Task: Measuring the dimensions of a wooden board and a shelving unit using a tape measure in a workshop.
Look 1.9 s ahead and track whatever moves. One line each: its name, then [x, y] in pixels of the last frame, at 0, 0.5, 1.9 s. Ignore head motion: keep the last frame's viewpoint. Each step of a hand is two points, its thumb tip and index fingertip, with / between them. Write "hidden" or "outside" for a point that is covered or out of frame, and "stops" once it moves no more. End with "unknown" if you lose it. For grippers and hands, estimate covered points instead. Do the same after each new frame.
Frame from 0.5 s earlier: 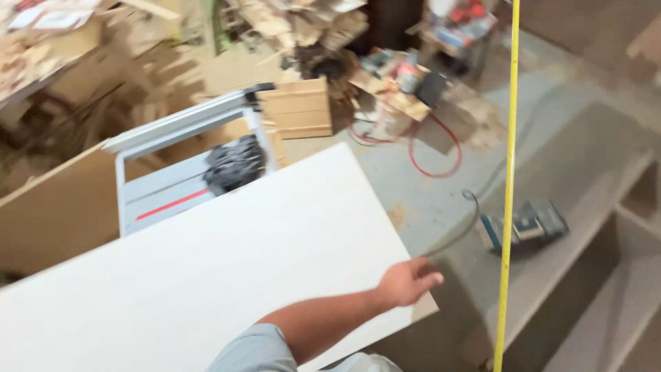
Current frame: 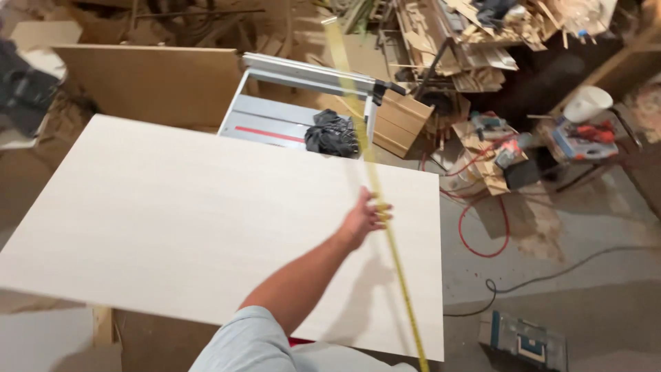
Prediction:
yellow tape measure: [380, 207] [293, 287] [291, 325]
left hand: [364, 191]/[376, 197] [231, 239]/[233, 235] [221, 306]/[220, 316]

